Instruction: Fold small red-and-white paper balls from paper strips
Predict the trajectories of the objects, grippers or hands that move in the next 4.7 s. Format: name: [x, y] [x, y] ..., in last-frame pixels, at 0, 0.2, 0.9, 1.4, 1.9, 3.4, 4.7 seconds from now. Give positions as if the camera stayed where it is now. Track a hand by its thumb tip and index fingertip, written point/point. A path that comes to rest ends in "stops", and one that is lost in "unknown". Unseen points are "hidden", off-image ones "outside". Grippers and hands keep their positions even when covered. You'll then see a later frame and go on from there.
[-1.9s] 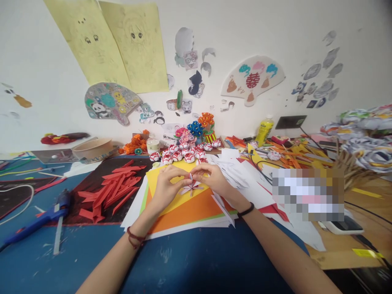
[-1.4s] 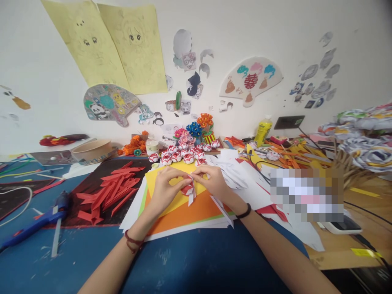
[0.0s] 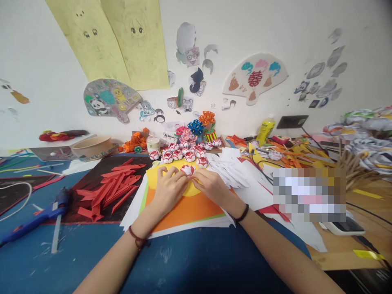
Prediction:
red-and-white paper ball: [188, 171] [188, 172] [187, 172] [188, 174] [187, 175] [192, 182] [194, 177]
right hand: [194, 178]/[191, 183] [194, 181]/[193, 186] [192, 179]/[190, 178] [195, 178]/[193, 182] [191, 177]/[191, 178] [194, 183]/[187, 177] [196, 174]/[186, 165]

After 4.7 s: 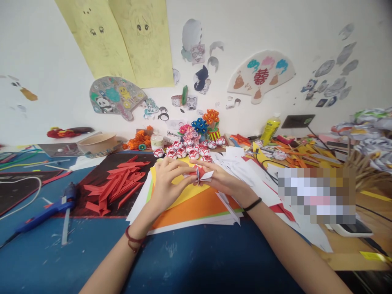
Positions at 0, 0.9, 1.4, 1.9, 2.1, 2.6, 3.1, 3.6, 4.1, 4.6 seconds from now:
red-and-white paper ball: [199, 175] [189, 166] [192, 166] [194, 169] [194, 170] [194, 173] [195, 170] [198, 174] [200, 181] [198, 181]
left hand: [197, 177]/[197, 172] [191, 176]/[189, 182] [192, 177]/[195, 175] [192, 180]/[192, 182] [192, 182]/[191, 184] [196, 184]/[197, 183] [195, 177]/[194, 177] [199, 181]/[200, 181] [197, 175]/[197, 179] [190, 169]/[191, 176]
right hand: [201, 172]/[191, 163] [197, 176]/[201, 170] [200, 173]/[198, 174] [200, 174]/[199, 177] [200, 176]/[199, 180] [203, 182]/[201, 185] [201, 175]/[201, 179] [203, 177]/[204, 185] [199, 177]/[202, 179] [202, 169]/[192, 180]

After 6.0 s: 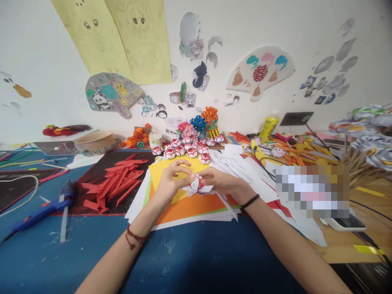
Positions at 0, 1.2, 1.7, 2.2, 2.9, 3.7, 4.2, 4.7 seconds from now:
red-and-white paper ball: [198, 184] [198, 173] [197, 170] [189, 167] [193, 172] [194, 171] [196, 175] [195, 178]
left hand: [196, 176]/[192, 178] [198, 181]/[199, 178] [192, 174]/[193, 173] [190, 177]/[192, 177] [191, 183]/[194, 183] [190, 178]/[193, 179] [192, 174]/[192, 176] [192, 173]/[190, 176]
right hand: [199, 184]/[192, 187] [199, 168]/[195, 176] [193, 176]/[192, 166] [197, 173]/[195, 178] [198, 178]/[199, 183] [197, 176]/[197, 182] [200, 171]/[199, 175] [198, 170]/[198, 173]

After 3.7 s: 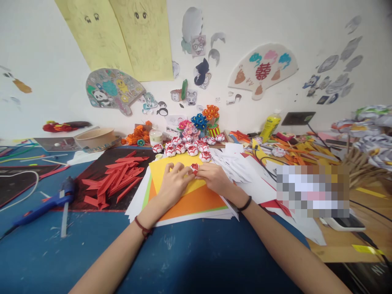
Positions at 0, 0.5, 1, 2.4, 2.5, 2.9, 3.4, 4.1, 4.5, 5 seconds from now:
red-and-white paper ball: [195, 169] [196, 173] [195, 176] [198, 170] [198, 170] [198, 172] [196, 177] [200, 173] [203, 175] [193, 166]
left hand: [190, 176]/[194, 177] [192, 172]/[192, 173] [192, 171]/[191, 173] [191, 166]/[192, 170] [193, 166]/[193, 171] [192, 167]/[190, 171] [192, 167]/[189, 172] [201, 181]/[201, 171] [200, 180]/[205, 176] [191, 171]/[190, 172]
right hand: [198, 174]/[197, 180] [200, 169]/[199, 173] [199, 168]/[199, 170] [199, 161]/[191, 165] [200, 160]/[191, 162] [198, 168]/[190, 160] [196, 172]/[188, 164] [199, 169]/[194, 158] [198, 173]/[192, 163] [193, 171]/[198, 161]

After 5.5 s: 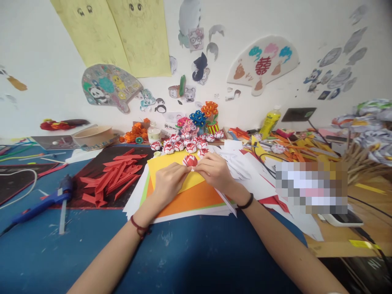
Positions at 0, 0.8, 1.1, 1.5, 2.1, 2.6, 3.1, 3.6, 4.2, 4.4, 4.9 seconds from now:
red-and-white paper ball: [190, 162] [190, 166] [191, 165] [191, 166] [191, 166] [191, 165] [194, 169] [196, 167] [195, 175] [194, 175] [195, 169]
right hand: [196, 169]/[193, 173] [194, 171]/[197, 171] [196, 169]/[197, 173] [196, 167]/[198, 171] [192, 168]/[195, 167] [194, 164]/[196, 166] [196, 163]/[198, 167] [198, 162]/[192, 164] [196, 176]/[192, 177] [195, 176]/[192, 178] [195, 165]/[193, 169]

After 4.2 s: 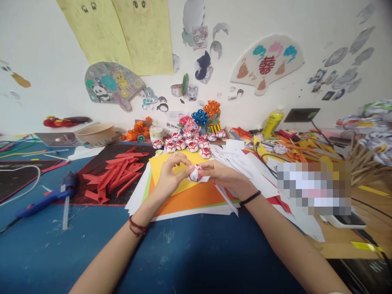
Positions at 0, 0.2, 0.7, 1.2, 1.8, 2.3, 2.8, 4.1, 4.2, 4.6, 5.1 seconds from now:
red-and-white paper ball: [197, 173] [197, 174] [198, 168] [200, 167] [196, 164] [191, 164] [193, 165] [194, 168] [195, 168] [194, 165] [197, 169]
left hand: [196, 166]/[192, 170] [195, 166]/[192, 170] [198, 170]/[197, 166] [194, 167]/[194, 169] [192, 168]/[190, 171] [192, 168]/[192, 169] [192, 174]/[193, 175] [196, 178]/[195, 180] [197, 179]/[196, 180] [193, 168]/[192, 169] [193, 167]/[193, 169]
right hand: [198, 174]/[195, 176] [197, 175]/[195, 176] [198, 163]/[196, 168] [198, 163]/[194, 167] [193, 169]/[197, 163] [197, 166]/[198, 170] [197, 170]/[198, 175] [203, 172]/[201, 180] [204, 173]/[203, 182] [196, 167]/[199, 169] [198, 166]/[198, 166]

